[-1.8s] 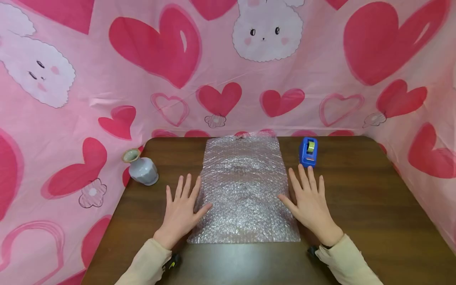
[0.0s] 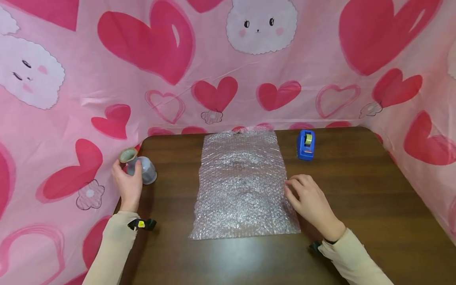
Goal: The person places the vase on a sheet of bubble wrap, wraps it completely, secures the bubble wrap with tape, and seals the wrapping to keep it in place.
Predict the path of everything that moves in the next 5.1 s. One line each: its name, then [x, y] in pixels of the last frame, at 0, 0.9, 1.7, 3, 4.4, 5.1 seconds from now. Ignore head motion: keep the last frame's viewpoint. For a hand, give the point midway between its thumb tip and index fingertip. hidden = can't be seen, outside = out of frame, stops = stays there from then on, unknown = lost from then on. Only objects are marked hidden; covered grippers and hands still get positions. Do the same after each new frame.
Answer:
pale blue-grey ceramic vase: [142, 168] [145, 170] [197, 177] [240, 198] [244, 215] [244, 213]
left hand: [128, 161] [136, 159] [187, 166] [215, 186] [245, 222] [245, 215]
right hand: [287, 191] [287, 193] [265, 195] [250, 203] [251, 217] [248, 220]

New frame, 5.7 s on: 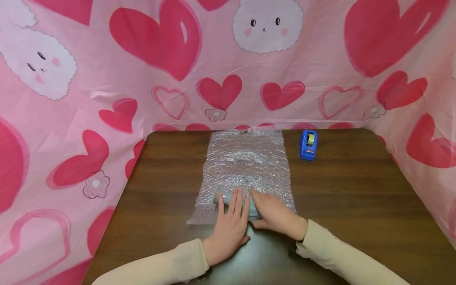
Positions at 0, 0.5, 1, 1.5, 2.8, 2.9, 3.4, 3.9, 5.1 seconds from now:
pale blue-grey ceramic vase: [242, 205] [243, 203] [243, 201] [241, 199] [245, 194] stops
left hand: [251, 219] [250, 208] [249, 204] [246, 202] [249, 200] [249, 201] [249, 196] [247, 196] [251, 196]
right hand: [249, 209] [251, 207] [251, 206] [253, 200] [254, 201] [254, 201] [253, 200] [256, 202] [253, 198]

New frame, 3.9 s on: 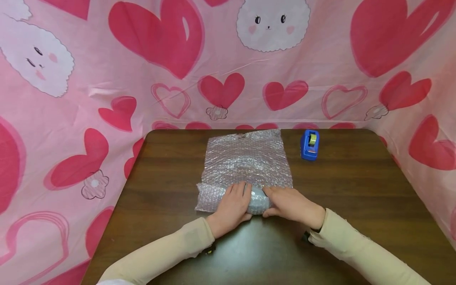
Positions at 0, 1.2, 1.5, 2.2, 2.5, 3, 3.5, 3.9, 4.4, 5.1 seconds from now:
left hand: [252, 202] [256, 202] [259, 203] [255, 204] [256, 206] [260, 206] [259, 206] [260, 207] [261, 204] [257, 193]
right hand: [264, 207] [258, 203] [262, 205] [263, 198] [261, 201] [260, 198] [264, 193] [263, 208] [261, 203] [262, 201]

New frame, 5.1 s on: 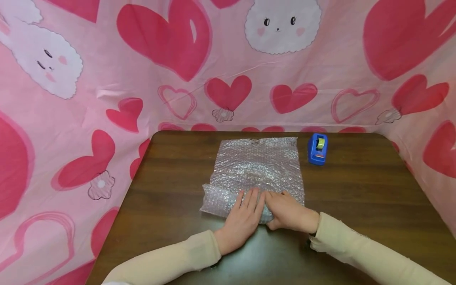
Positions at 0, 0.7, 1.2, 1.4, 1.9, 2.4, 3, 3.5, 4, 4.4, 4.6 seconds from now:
pale blue-grey ceramic vase: [256, 206] [257, 202] [257, 212] [257, 211] [257, 207] [256, 204] [257, 198] [258, 197] [257, 199] stops
left hand: [261, 204] [257, 206] [258, 217] [260, 213] [260, 212] [259, 209] [260, 203] [258, 201] [257, 206] [257, 206] [259, 204]
right hand: [266, 214] [266, 206] [264, 218] [265, 217] [266, 215] [265, 208] [265, 205] [265, 204] [264, 204] [262, 209] [260, 207]

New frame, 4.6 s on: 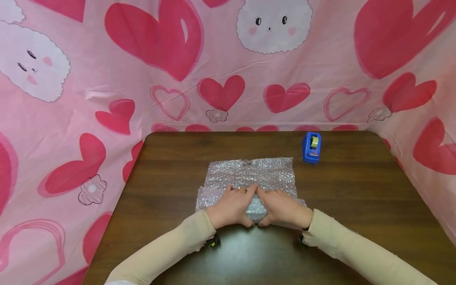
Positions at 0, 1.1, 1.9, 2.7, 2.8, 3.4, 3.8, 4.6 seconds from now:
pale blue-grey ceramic vase: [254, 207] [251, 202] [251, 198] [250, 197] [250, 196] [251, 199] [252, 197] [252, 192]
left hand: [256, 208] [254, 204] [250, 203] [251, 198] [251, 198] [251, 201] [253, 198] [252, 194]
right hand: [256, 211] [255, 206] [257, 205] [256, 200] [257, 198] [258, 200] [257, 200] [257, 195]

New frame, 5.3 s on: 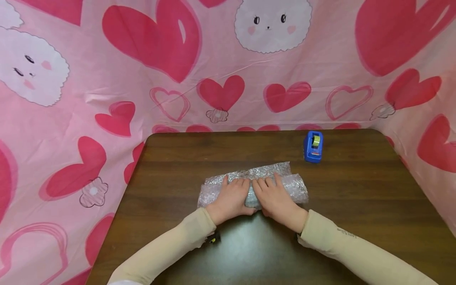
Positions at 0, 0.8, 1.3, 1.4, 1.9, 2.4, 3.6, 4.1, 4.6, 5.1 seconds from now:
pale blue-grey ceramic vase: [252, 195] [253, 197] [253, 197] [253, 197] [254, 200] [255, 199] [254, 207] [254, 201] [255, 200] [255, 197]
sheet of clear bubble wrap: [252, 190] [253, 194] [253, 195] [254, 195] [254, 199] [255, 199] [254, 207] [254, 200] [255, 199] [255, 196]
left hand: [253, 198] [252, 201] [253, 201] [253, 201] [256, 202] [256, 203] [255, 208] [255, 203] [254, 203] [255, 197]
right hand: [258, 194] [259, 201] [261, 201] [261, 199] [261, 205] [262, 205] [259, 209] [261, 206] [261, 201] [260, 200]

